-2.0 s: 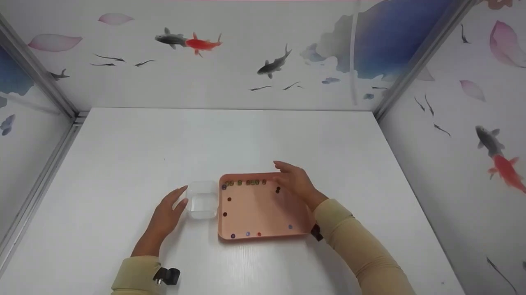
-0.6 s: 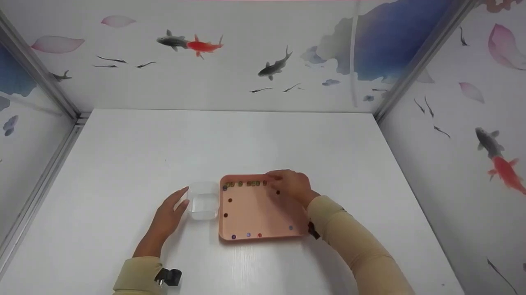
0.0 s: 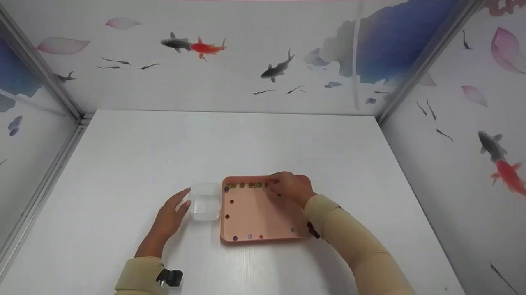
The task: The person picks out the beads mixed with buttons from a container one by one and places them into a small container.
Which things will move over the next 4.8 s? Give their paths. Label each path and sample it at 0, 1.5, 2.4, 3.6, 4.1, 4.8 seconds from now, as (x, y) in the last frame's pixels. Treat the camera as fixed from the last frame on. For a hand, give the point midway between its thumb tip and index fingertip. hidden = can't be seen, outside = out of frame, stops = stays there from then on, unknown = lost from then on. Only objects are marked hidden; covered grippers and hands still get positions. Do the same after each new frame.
greenish glass bead: (266, 185) (266, 185) (267, 185) (264, 184) (260, 180) (255, 178)
right hand: (272, 184) (272, 186) (271, 185) (269, 185) (266, 181) (257, 176)

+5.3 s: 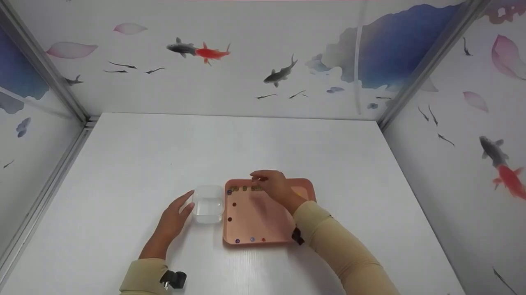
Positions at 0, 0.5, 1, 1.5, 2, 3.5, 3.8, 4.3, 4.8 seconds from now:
greenish glass bead: (253, 182) (245, 183) (236, 184) (228, 186) (221, 188) (207, 196) (207, 197) stops
right hand: (256, 179) (248, 181) (241, 183) (234, 185) (225, 187) (212, 194) (211, 196) (211, 197) (208, 192)

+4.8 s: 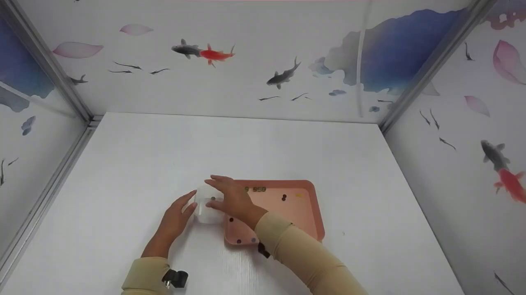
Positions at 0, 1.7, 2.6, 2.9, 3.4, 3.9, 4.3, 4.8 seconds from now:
right hand: (211, 192) (229, 187) (243, 183) (246, 181) (251, 179) (255, 179) (256, 180) (259, 182)

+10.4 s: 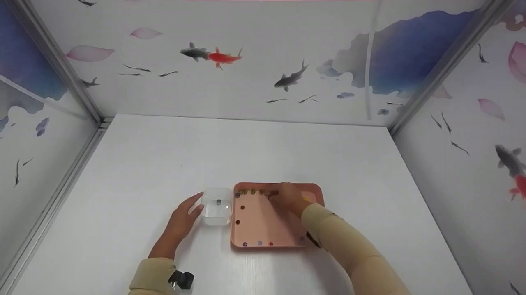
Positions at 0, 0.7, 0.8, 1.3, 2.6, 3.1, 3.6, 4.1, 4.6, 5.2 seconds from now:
greenish glass bead: (269, 193) (269, 190) (269, 189) (270, 184) (270, 180) (267, 180) (262, 181) (255, 184) (247, 187) (239, 189)
right hand: (272, 195) (271, 192) (272, 191) (273, 184) (274, 179) (271, 178) (265, 180) (258, 181) (251, 184) (244, 187)

